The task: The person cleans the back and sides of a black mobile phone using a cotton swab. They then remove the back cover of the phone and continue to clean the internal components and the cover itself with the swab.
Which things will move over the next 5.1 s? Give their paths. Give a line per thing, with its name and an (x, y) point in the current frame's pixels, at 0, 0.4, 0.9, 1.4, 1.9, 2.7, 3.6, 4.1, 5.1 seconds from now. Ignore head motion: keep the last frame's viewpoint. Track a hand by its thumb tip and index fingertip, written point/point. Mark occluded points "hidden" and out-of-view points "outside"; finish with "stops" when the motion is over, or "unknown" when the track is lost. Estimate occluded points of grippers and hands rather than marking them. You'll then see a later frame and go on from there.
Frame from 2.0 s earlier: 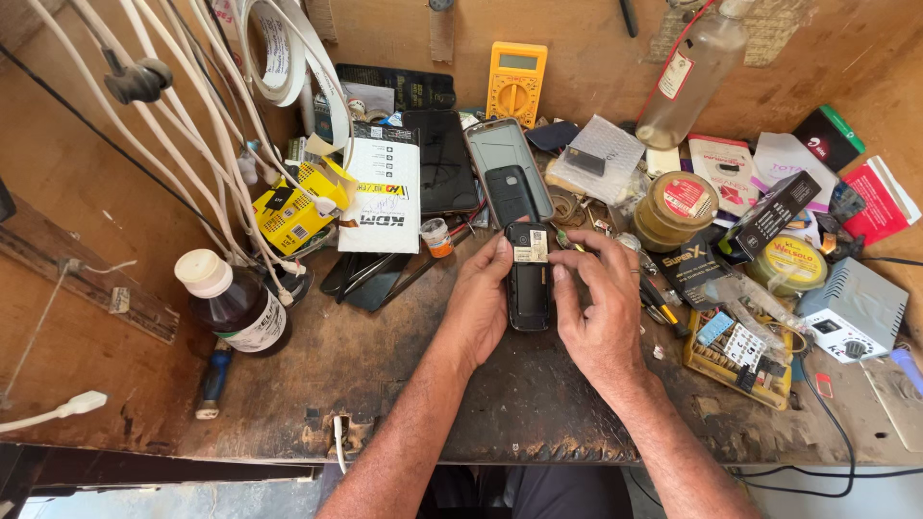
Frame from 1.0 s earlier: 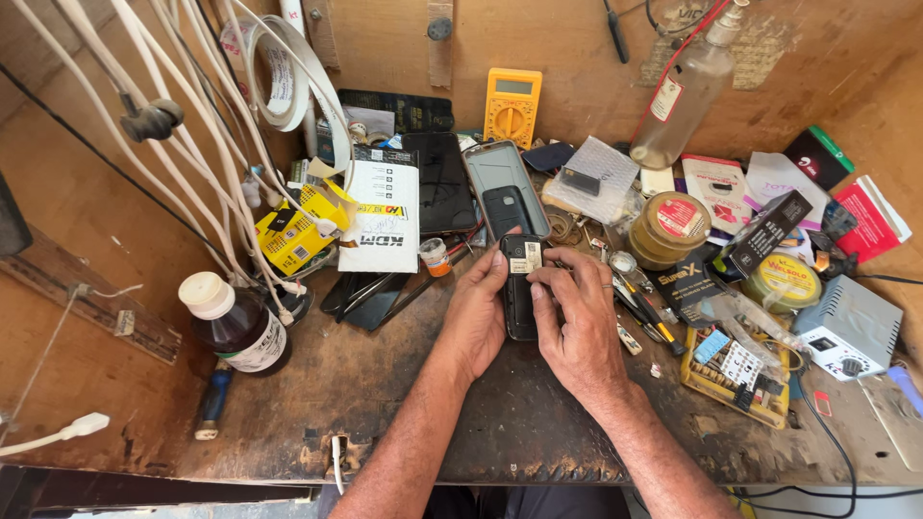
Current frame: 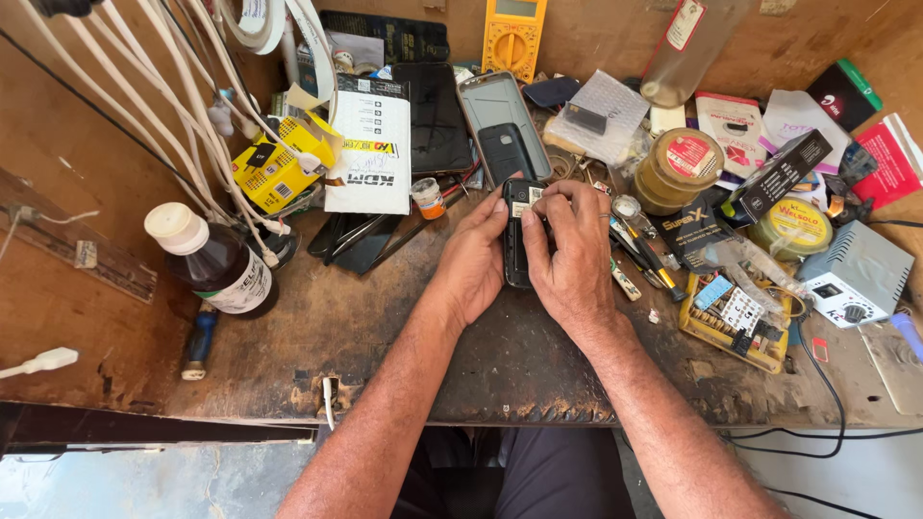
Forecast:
black phone battery: (519, 248) (520, 249) (556, 185) (498, 149) stops
black precision screwdriver: hidden hidden hidden hidden (617, 240) (617, 240) (648, 184) (625, 189) (568, 214)
left hand: (499, 201)/(523, 177) (506, 202)/(528, 179) (496, 200)/(527, 186) (514, 202)/(531, 193) (508, 188)/(520, 177) (529, 232)/(531, 182) (500, 194)/(535, 185) (523, 264)/(533, 185) (529, 264)/(530, 185)
right hand: (528, 215)/(536, 210) (534, 209)/(541, 209) (572, 157)/(590, 148) (538, 132)/(531, 109) (662, 236)/(660, 224) (654, 221)/(657, 215) (647, 204)/(654, 185) (601, 203)/(663, 152) (549, 230)/(596, 174)

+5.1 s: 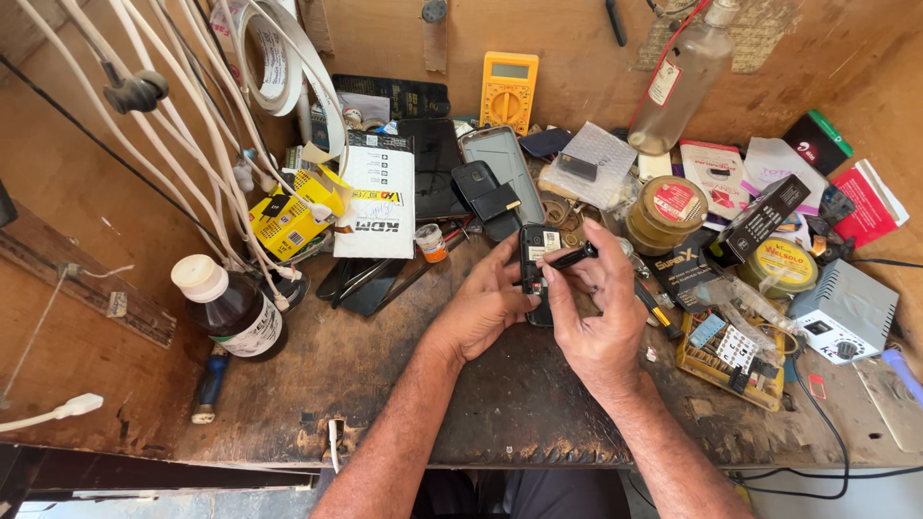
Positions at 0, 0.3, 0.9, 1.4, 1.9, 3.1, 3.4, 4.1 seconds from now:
black precision screwdriver: (568, 258) (573, 257) (561, 253) (559, 247) (568, 243) (561, 227) (556, 227) (619, 240)
left hand: (533, 304)/(531, 228) (532, 305)/(534, 228) (531, 302)/(529, 233) (534, 304)/(531, 232) (534, 302)/(532, 232) (534, 302)/(533, 232) (529, 304)/(530, 234) (533, 282)/(519, 234)
right hand: (551, 273)/(592, 221) (557, 270)/(599, 222) (545, 262)/(576, 214) (550, 252)/(567, 208) (558, 256)/(577, 206) (549, 231)/(564, 183) (541, 242)/(561, 187) (602, 250)/(648, 202)

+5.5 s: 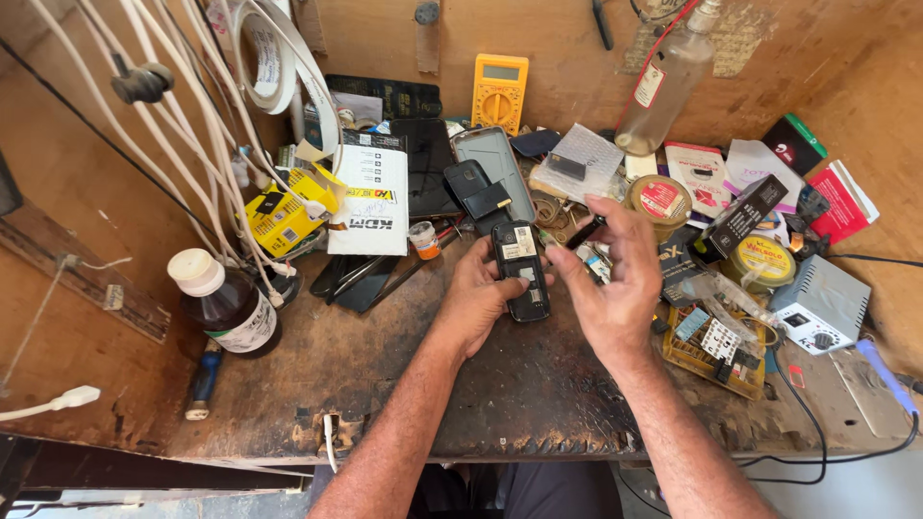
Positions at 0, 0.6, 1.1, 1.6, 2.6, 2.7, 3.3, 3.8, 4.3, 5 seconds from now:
black mobile phone: (521, 271) (522, 272) (521, 271) (520, 272) (520, 273) (521, 272) (522, 271) (524, 291) stops
black precision screwdriver: (580, 235) (567, 240) (569, 233) (575, 226) (578, 218) (576, 223) (602, 230) (613, 213) (594, 215) (582, 220)
left hand: (523, 286)/(517, 237) (526, 285)/(519, 236) (527, 285)/(522, 237) (523, 285)/(518, 239) (526, 286)/(525, 243) (525, 286)/(528, 247) (529, 284)/(527, 241) (531, 263)/(526, 235) stops
right hand: (559, 252)/(593, 205) (566, 235)/(577, 196) (574, 232)/(583, 188) (557, 231)/(583, 190) (561, 230)/(587, 183) (557, 236)/(586, 187) (593, 239)/(634, 187) (604, 222)/(651, 172) (584, 222)/(625, 174) (566, 227)/(598, 185)

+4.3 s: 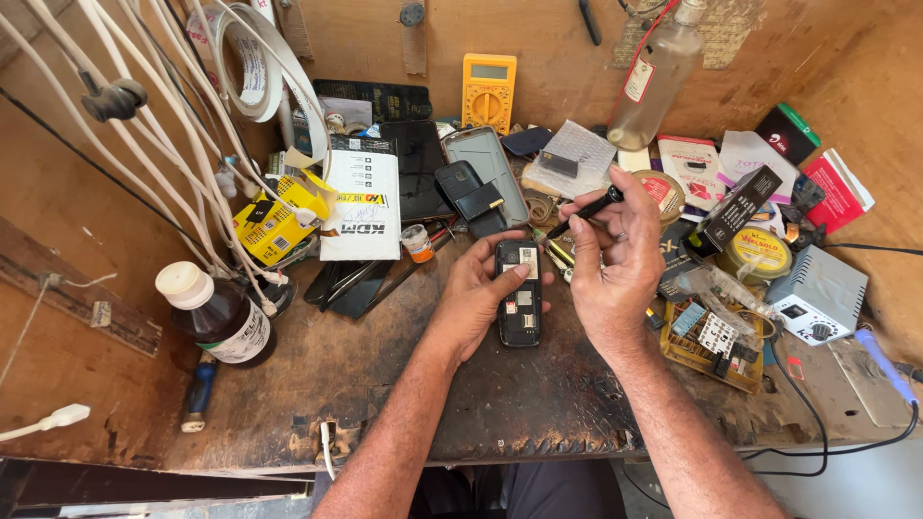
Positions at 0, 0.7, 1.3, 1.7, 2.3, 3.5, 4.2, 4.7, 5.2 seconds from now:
black precision screwdriver: (587, 212) (575, 218) (577, 222) (575, 225) (567, 222) (569, 217) (570, 207) (593, 199) (546, 211)
right hand: (577, 219)/(617, 170) (559, 225)/(590, 182) (561, 225)/(602, 187) (565, 232)/(595, 190) (553, 229)/(579, 188) (566, 205)/(581, 171) (562, 199)/(580, 155) (585, 208)/(623, 151) (543, 219)/(567, 164)

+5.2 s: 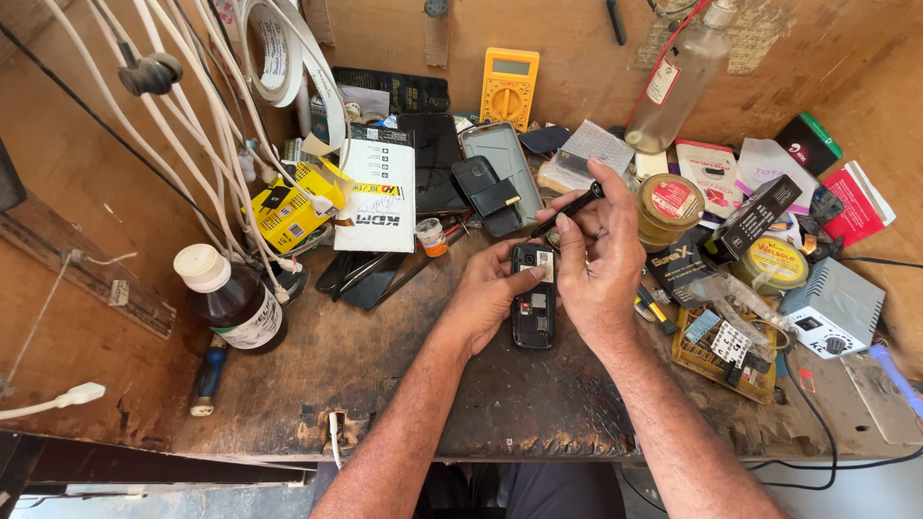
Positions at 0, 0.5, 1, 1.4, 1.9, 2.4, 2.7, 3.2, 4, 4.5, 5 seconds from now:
black mobile phone: (532, 296) (533, 296) (532, 299) (531, 296) (532, 296) (531, 296) (532, 297) (533, 296) (532, 297) (530, 287) (505, 275)
black precision screwdriver: (568, 211) (555, 211) (542, 217) (549, 210) (551, 205) (549, 201) (550, 198) (557, 196) (556, 197) (620, 215) (598, 230)
left hand: (542, 271)/(543, 245) (541, 272)/(542, 247) (542, 278)/(538, 247) (539, 270)/(540, 245) (539, 273)/(541, 249) (542, 271)/(546, 249) (541, 273)/(546, 247) (541, 273)/(543, 248) (540, 271)/(542, 246) (536, 262)/(530, 233) (494, 261)/(471, 231)
right hand: (564, 218)/(594, 164) (544, 222)/(571, 174) (530, 226)/(546, 176) (547, 211)/(559, 168) (548, 208)/(564, 157) (534, 211)/(556, 168) (542, 208)/(555, 164) (542, 192)/(557, 148) (552, 201)/(570, 148) (621, 220)/(652, 171) (589, 239)/(611, 200)

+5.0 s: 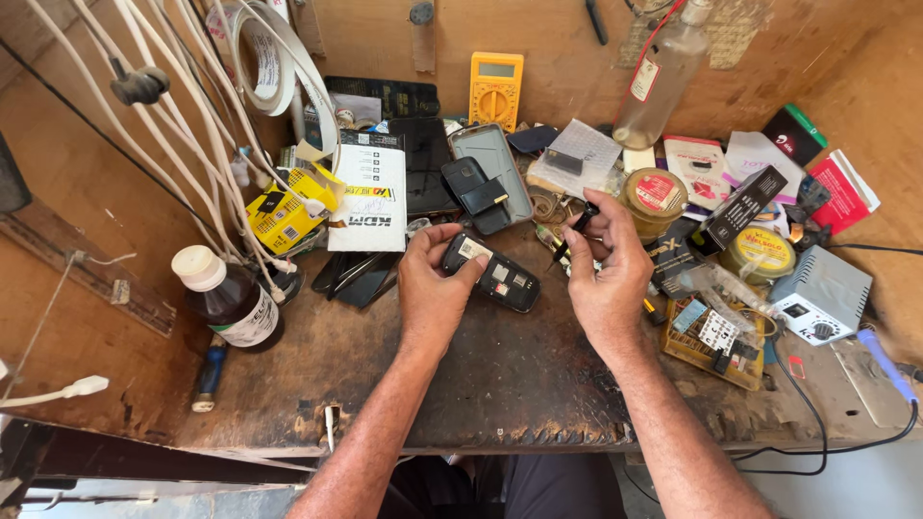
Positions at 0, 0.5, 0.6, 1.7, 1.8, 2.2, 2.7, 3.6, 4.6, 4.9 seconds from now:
black mobile phone: (492, 272) (511, 259) (518, 256) (508, 255) (508, 253) (504, 258) (498, 238) (444, 233) (485, 278) (492, 281)
black precision screwdriver: (578, 225) (601, 237) (602, 237) (603, 237) (603, 237) (600, 236) (604, 233) (518, 250) (548, 250) (601, 225)
left hand: (480, 259)/(457, 231) (519, 268)/(519, 241) (515, 275)/(525, 246) (509, 276)/(520, 250) (507, 272)/(517, 248) (502, 278)/(514, 251) (492, 248)/(503, 222) (421, 231)/(443, 215) (485, 259)/(490, 245) (493, 274)/(487, 236)
right hand: (571, 234)/(588, 195) (594, 239)/(627, 206) (595, 238)/(629, 206) (594, 238)/(628, 209) (596, 238)/(628, 209) (594, 236)/(626, 207) (597, 236)/(633, 202) (518, 263)/(535, 252) (529, 262)/(568, 243) (589, 226)/(599, 205)

